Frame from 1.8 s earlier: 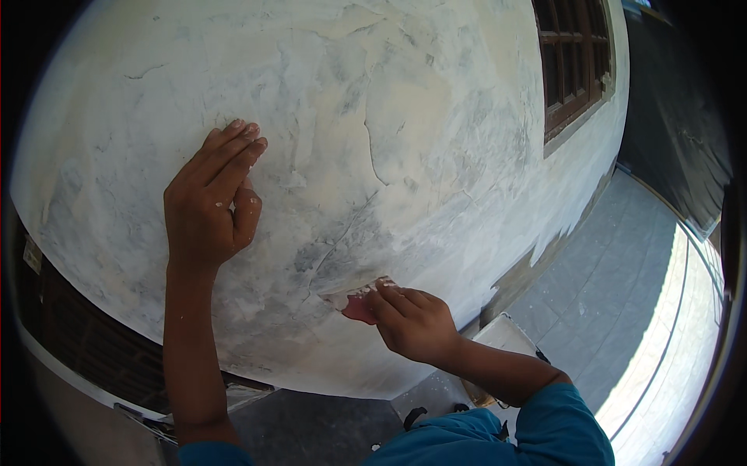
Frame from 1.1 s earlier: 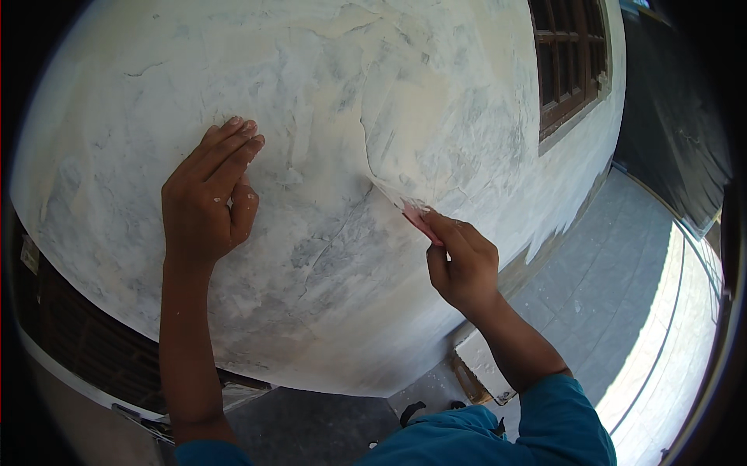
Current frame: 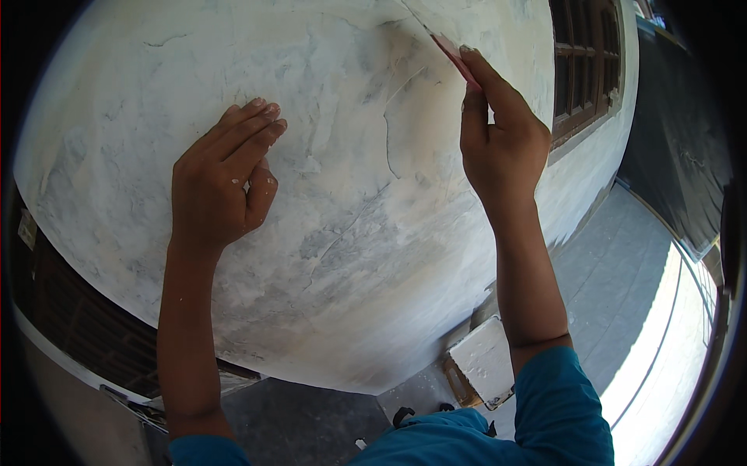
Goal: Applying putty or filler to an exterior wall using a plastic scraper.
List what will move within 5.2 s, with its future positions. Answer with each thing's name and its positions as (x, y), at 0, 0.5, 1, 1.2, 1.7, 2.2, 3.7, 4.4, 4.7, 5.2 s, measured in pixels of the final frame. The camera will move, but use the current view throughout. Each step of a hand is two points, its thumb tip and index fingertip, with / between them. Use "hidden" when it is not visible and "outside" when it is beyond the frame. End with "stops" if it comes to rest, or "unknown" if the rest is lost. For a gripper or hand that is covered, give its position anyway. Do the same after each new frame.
red plastic scraper: (446, 47) (366, 222) (347, 277) (407, 124) (455, 137) (412, 117) (356, 242) (401, 361) (468, 347) (522, 370)
left hand: (252, 157)/(276, 125) (249, 158)/(276, 124) (247, 157)/(270, 126) (248, 156)/(271, 125) (243, 159)/(268, 125) (242, 156)/(268, 124) (253, 152)/(275, 125) (269, 156)/(285, 124) (314, 208)/(328, 170) (442, 372)/(441, 374)
right hand: (474, 86)/(467, 56) (396, 252)/(385, 227) (370, 298)/(355, 280) (433, 169)/(427, 142) (464, 188)/(463, 167) (439, 172)/(435, 141) (382, 267)/(374, 255) (413, 377)/(412, 363) (475, 360)/(474, 350) (526, 373)/(525, 371)

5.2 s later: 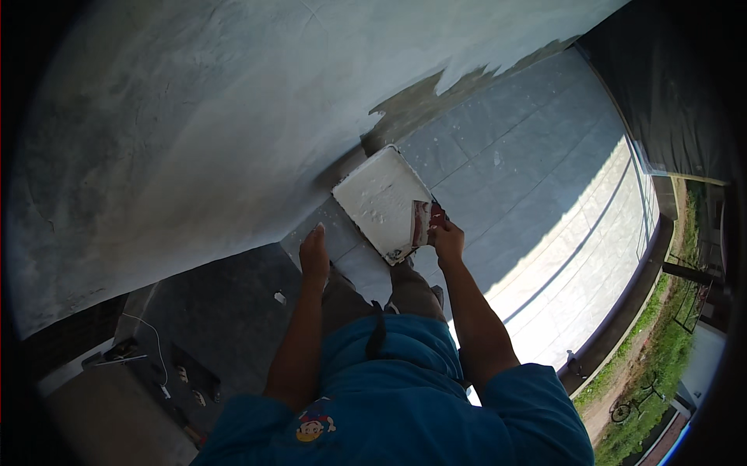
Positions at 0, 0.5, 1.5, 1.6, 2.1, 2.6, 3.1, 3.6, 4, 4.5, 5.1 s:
red plastic scraper: (427, 223) (392, 224) (383, 224) (382, 220) (369, 228) (379, 222) (384, 220) (383, 221) (377, 222) (383, 220) (391, 218)
left hand: (317, 228)/(320, 226) (351, 240)/(360, 251) stops
right hand: (433, 227)/(432, 224) (402, 221)/(403, 215) (391, 221)/(392, 218) (391, 221)/(393, 218) (383, 223)/(383, 219) (388, 222)/(389, 218) (391, 221)/(393, 220) (389, 223)/(391, 222) (386, 223)/(389, 220) (387, 225)/(391, 222) (395, 220)/(401, 219)

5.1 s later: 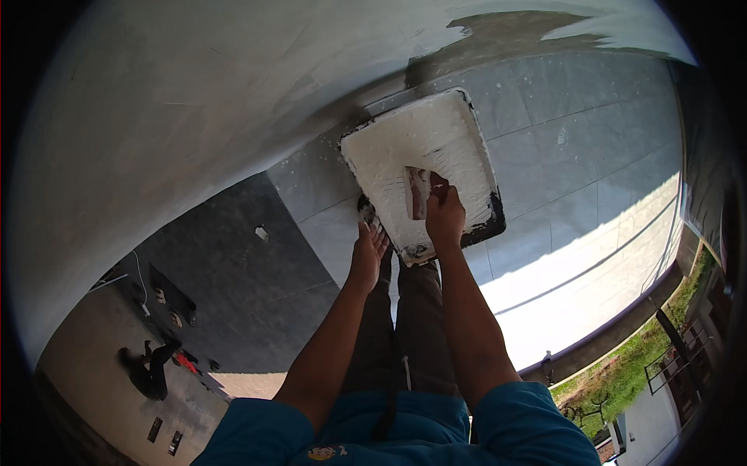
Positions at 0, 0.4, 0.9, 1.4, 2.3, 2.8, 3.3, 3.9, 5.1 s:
red plastic scraper: (424, 191) (404, 200) (398, 204) (409, 199) (423, 201) (445, 217) (582, 187) hidden hidden
left hand: (357, 221)/(374, 224) (357, 220)/(375, 223) (356, 221)/(375, 222) (354, 221)/(374, 222) (354, 219)/(375, 222) (333, 229)/(359, 224) (311, 189)/(345, 159) unknown
right hand: (429, 197)/(437, 196) (419, 199)/(426, 197) (414, 207)/(417, 199) (426, 204)/(423, 193) (432, 207)/(435, 201) (449, 237)/(453, 222) (575, 249)/(576, 163) unknown

